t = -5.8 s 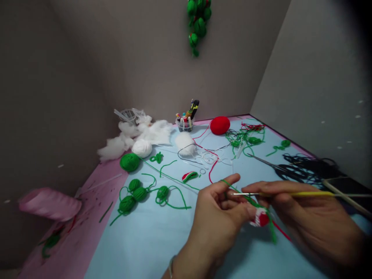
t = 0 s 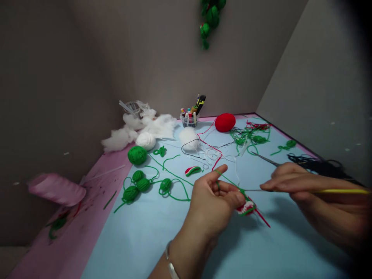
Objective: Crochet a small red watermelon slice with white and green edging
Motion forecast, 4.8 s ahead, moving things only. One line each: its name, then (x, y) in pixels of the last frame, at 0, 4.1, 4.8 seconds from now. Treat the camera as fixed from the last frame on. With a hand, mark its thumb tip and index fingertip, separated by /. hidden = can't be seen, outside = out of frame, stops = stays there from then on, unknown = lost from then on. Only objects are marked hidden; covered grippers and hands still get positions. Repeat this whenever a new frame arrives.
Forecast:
yellow-handled crochet hook: (317, 191) (318, 181) (297, 190)
red, white and green crochet piece with loose yarn tails: (246, 206) (258, 222) (263, 216)
left hand: (254, 197)/(225, 167) (285, 221)/(225, 167) (288, 206)/(232, 165)
right hand: (290, 192)/(280, 189) (302, 184)/(292, 184) (283, 194)/(274, 188)

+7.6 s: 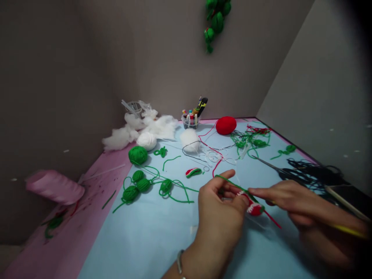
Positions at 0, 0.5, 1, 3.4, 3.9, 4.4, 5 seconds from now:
yellow-handled crochet hook: hidden (300, 225) hidden hidden hidden hidden (288, 181)
red, white and green crochet piece with loose yarn tails: (253, 206) (266, 218) (263, 215) (261, 221) (254, 217) (251, 217) (259, 208)
left hand: (251, 196)/(234, 171) (292, 214)/(237, 175) (283, 215)/(228, 167) (294, 224)/(237, 169) (293, 218)/(240, 167) (296, 218)/(243, 173) (264, 199)/(248, 177)

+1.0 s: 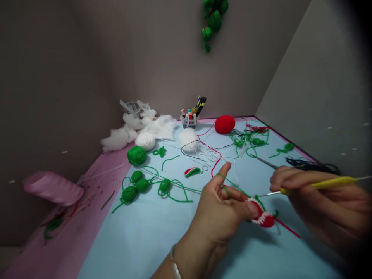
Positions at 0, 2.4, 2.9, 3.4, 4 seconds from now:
red, white and green crochet piece with loose yarn tails: (261, 214) (258, 219) (252, 216) (249, 215) (256, 206)
left hand: (280, 213)/(226, 166) (290, 222)/(235, 168) (289, 216)/(238, 166) (292, 216)/(241, 172) (262, 197)/(246, 176)

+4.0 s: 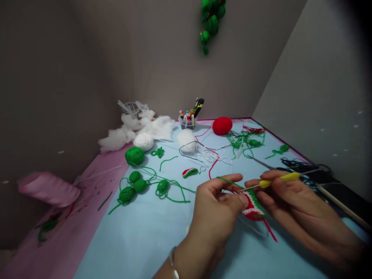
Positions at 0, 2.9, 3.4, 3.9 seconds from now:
red, white and green crochet piece with loose yarn tails: (252, 206) (251, 212) (244, 206) (239, 210)
left hand: (257, 197)/(242, 177) (283, 209)/(236, 173) (269, 204)/(237, 170) (271, 205)/(249, 181)

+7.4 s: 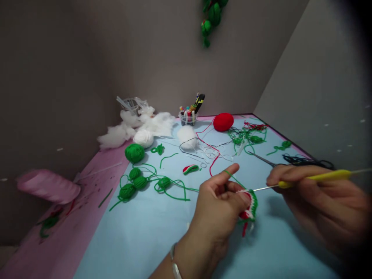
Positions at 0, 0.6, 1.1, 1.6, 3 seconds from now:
yellow-handled crochet hook: (308, 179) (271, 179) (283, 221) hidden (284, 185)
red, white and green crochet piece with loose yarn tails: (248, 206) (256, 211) (256, 215) (248, 214) (261, 222)
left hand: (272, 196)/(236, 165) (270, 194)/(216, 160) (274, 200)/(209, 164) (276, 209)/(213, 161) (293, 214)/(240, 171)
right hand: (293, 180)/(282, 183) (267, 180)/(257, 179) (273, 211)/(255, 203) unknown

